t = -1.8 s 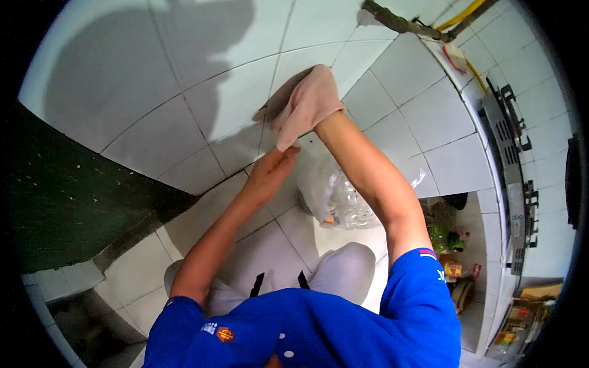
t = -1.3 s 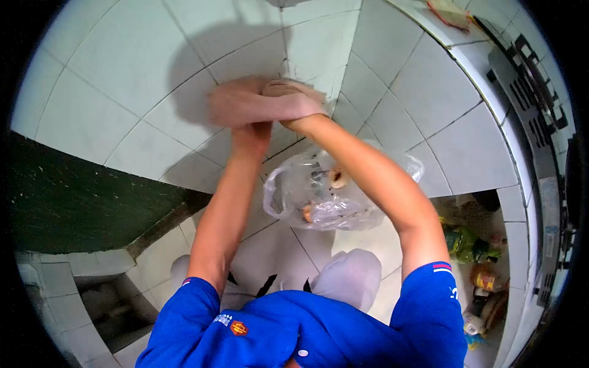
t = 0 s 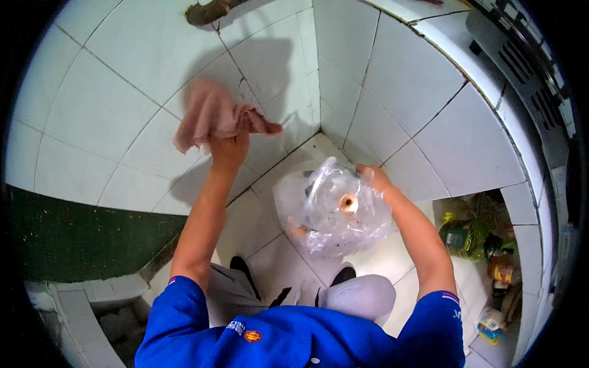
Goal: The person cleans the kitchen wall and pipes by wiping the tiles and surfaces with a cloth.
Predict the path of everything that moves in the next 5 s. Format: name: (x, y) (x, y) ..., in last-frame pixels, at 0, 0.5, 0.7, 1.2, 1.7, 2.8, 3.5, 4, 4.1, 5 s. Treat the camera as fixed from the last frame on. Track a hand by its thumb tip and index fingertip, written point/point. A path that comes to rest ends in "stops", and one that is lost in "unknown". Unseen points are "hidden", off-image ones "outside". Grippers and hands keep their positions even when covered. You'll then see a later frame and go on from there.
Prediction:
pink cleaning cloth: (216, 115) (281, 57) (300, 98) (299, 111) (321, 110) (328, 123) (325, 116) (326, 109) (325, 94) (249, 121)
trash bin lined with a clear plastic bag: (335, 208) (368, 209) (370, 211) (367, 193) stops
left hand: (203, 113)/(210, 106) (303, 67)/(305, 74) (311, 91)/(310, 100) (318, 105)/(318, 107) (321, 110)/(325, 107) (316, 107)/(323, 105) (320, 99)/(327, 97) (313, 91)/(325, 91) (308, 82)/(323, 84) (244, 120)/(252, 109)
right hand: (356, 178)/(357, 173) (399, 201)/(396, 199) (407, 206)/(405, 201) (399, 82)/(389, 63) (431, 54)/(420, 42) (434, 58)/(427, 46) (432, 57)/(416, 43) (429, 55)/(416, 43) (425, 52)/(416, 42) (267, 173)/(267, 185)

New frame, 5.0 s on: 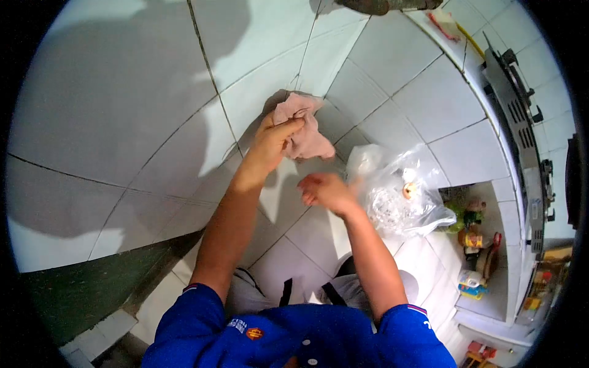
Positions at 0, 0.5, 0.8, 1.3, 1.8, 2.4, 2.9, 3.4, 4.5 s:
pink cleaning cloth: (302, 125) (301, 162) (324, 111) (309, 115) (326, 99) (303, 124) (311, 110) (319, 93) (284, 133)
left hand: (297, 123)/(304, 112) (316, 191)/(330, 171) (286, 202)/(295, 162) (241, 171)/(240, 152) (241, 170)/(243, 157) stops
right hand: (304, 179)/(299, 191) (298, 152)/(291, 143) (301, 104)/(306, 98) (295, 100)/(304, 92) (305, 88)/(314, 83) (298, 103)/(304, 97) (300, 99)/(305, 93) (299, 80)/(307, 69) (273, 123)/(283, 114)

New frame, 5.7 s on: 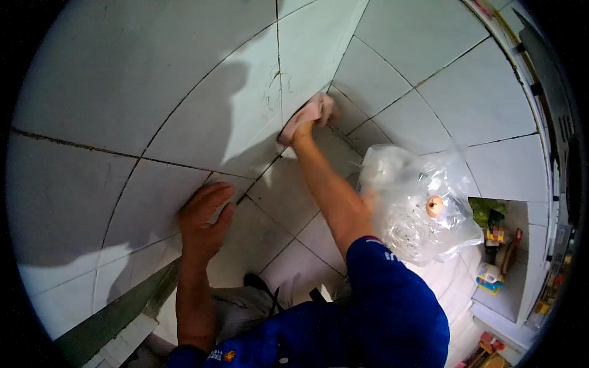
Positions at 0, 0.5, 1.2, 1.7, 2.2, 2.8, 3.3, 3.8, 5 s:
pink cleaning cloth: (308, 114) (253, 179) (246, 183) (280, 149) (238, 186) (256, 168) (258, 169) (255, 171) (270, 130)
left hand: (228, 205)/(230, 189) (231, 205)/(232, 190) (183, 255)/(180, 244) (190, 254)/(188, 243) (216, 250)/(216, 237) (239, 272)/(235, 257) (227, 213)/(241, 207) (214, 225)/(229, 215) (245, 245)/(264, 229)
right hand: (298, 107)/(308, 99) (234, 174)/(244, 163) (256, 166)/(268, 158) (266, 149)/(272, 141) (230, 187)/(233, 182) (242, 197)/(250, 180) (236, 179)/(244, 170) (251, 169)/(252, 165) (251, 131)/(252, 126)

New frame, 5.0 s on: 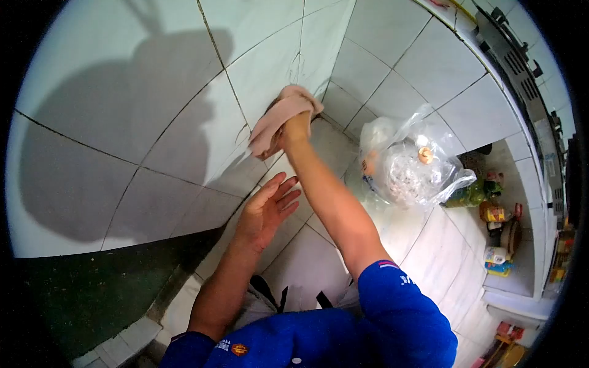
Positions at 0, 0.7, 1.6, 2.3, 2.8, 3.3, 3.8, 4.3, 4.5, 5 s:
pink cleaning cloth: (283, 114) (265, 149) (286, 125) (277, 76) (228, 204) (252, 161) (229, 195) (227, 197) (210, 205) (178, 209)
left hand: (272, 183)/(286, 175) (266, 191)/(277, 189) (238, 186)/(242, 180) (259, 237)/(256, 228) (284, 274)/(283, 269) (254, 240)/(255, 236) (254, 240)/(263, 242) (236, 214)/(229, 201) (203, 216)/(195, 208) (145, 231)/(145, 221)
right hand: (268, 114)/(268, 112) (256, 147)/(260, 146) (257, 144)/(262, 143) (242, 131)/(247, 130) (235, 209)/(244, 201) (217, 185)/(224, 183) (220, 193)/(213, 195) (234, 176)/(220, 178) (229, 184)/(217, 187) (195, 202)/(190, 177)

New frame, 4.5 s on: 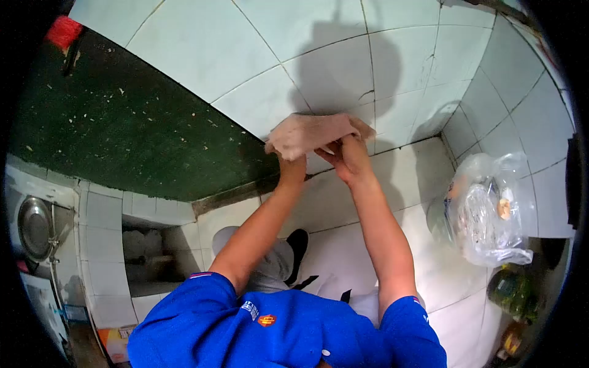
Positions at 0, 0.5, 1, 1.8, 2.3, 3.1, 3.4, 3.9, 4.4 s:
pink cleaning cloth: (313, 132) (287, 118) (311, 156) (316, 147) (291, 121) (321, 154) (324, 159) (336, 116) (397, 130)
left hand: (302, 141)/(299, 131) (252, 117)/(256, 113) (303, 151)/(308, 150) (304, 140)/(312, 137) (256, 106)/(272, 97) (311, 150)/(319, 147) (314, 156)/(322, 152) (311, 115)/(323, 107) (361, 182)/(375, 159)
right hand: (337, 122)/(327, 121) (304, 119)/(310, 101) (316, 154)/(321, 151) (311, 149)/(322, 147) (310, 133)/(312, 108) (318, 157)/(321, 153) (323, 160)/(326, 158) (340, 129)/(347, 117) (413, 122)/(395, 103)

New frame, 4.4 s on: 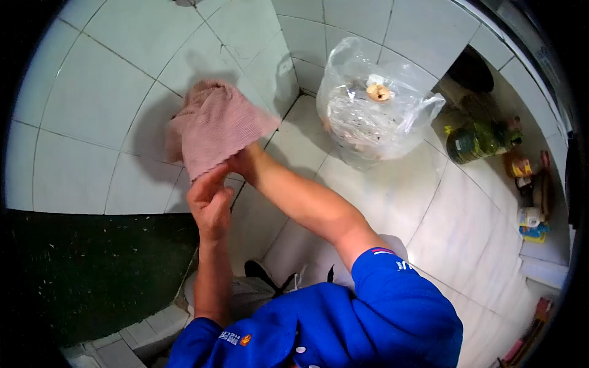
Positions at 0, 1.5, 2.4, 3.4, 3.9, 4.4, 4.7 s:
pink cleaning cloth: (216, 127) (267, 125) (359, 63) (328, 107) (320, 107) (346, 100) (415, 14)
trash bin lined with a clear plastic bag: (373, 109) (363, 113) (247, 181) (230, 200) stops
left hand: (221, 186)/(216, 161) (337, 150)/(336, 148) (252, 202)/(251, 196) (200, 218)/(198, 211) (192, 257)/(192, 242) (326, 99)/(323, 92) (411, 26)/(396, 16)
right hand: (220, 111)/(202, 110) (296, 114)/(271, 113) (390, 44)/(364, 32) (332, 96)/(331, 91) (301, 109)/(301, 91) (341, 113)/(318, 96) (436, 26)/(412, 7)

